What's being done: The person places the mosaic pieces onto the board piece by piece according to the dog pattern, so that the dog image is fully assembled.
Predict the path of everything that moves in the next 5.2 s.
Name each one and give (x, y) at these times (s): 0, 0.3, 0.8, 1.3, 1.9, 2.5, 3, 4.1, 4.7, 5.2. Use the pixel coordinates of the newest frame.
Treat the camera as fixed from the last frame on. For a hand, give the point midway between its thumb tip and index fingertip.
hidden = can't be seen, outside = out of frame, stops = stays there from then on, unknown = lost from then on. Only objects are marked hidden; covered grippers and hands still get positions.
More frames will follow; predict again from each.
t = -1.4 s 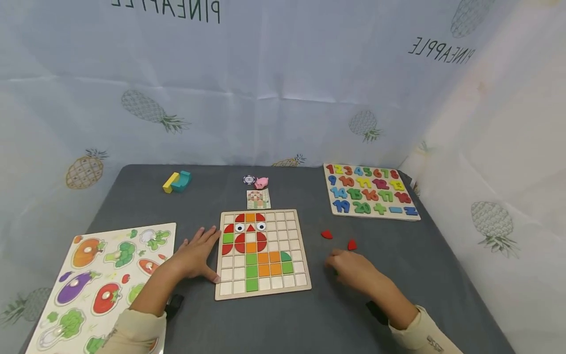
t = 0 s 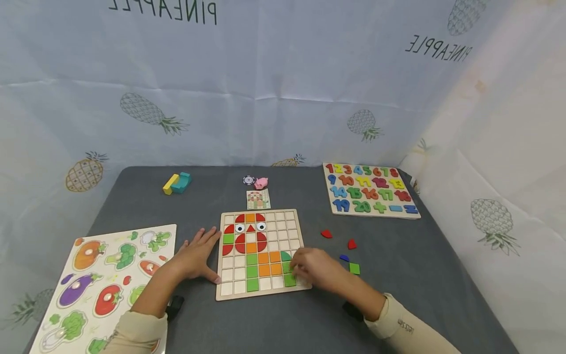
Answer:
red quarter-circle tile: (326, 234) (324, 233) (318, 230) (279, 218) (271, 223) stops
green square tile: (355, 268) (355, 268) (355, 268) (355, 268) (355, 268) (355, 268) (355, 268) (272, 234) stops

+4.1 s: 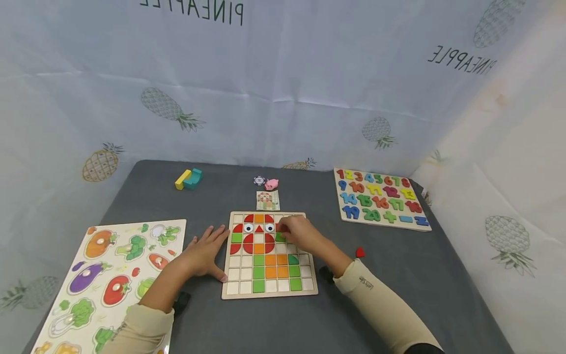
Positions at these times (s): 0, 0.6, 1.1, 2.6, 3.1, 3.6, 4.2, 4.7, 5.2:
red quarter-circle tile: (360, 253) (360, 253) (360, 253) (282, 247) stops
small blue tile: (352, 266) (352, 266) (352, 266) (352, 266) (352, 266) (351, 267) (350, 268) (307, 256) (306, 256)
right hand: (279, 236) (279, 242) (301, 238) (279, 252) (279, 251) (333, 262) (351, 272) (305, 257) (304, 261)

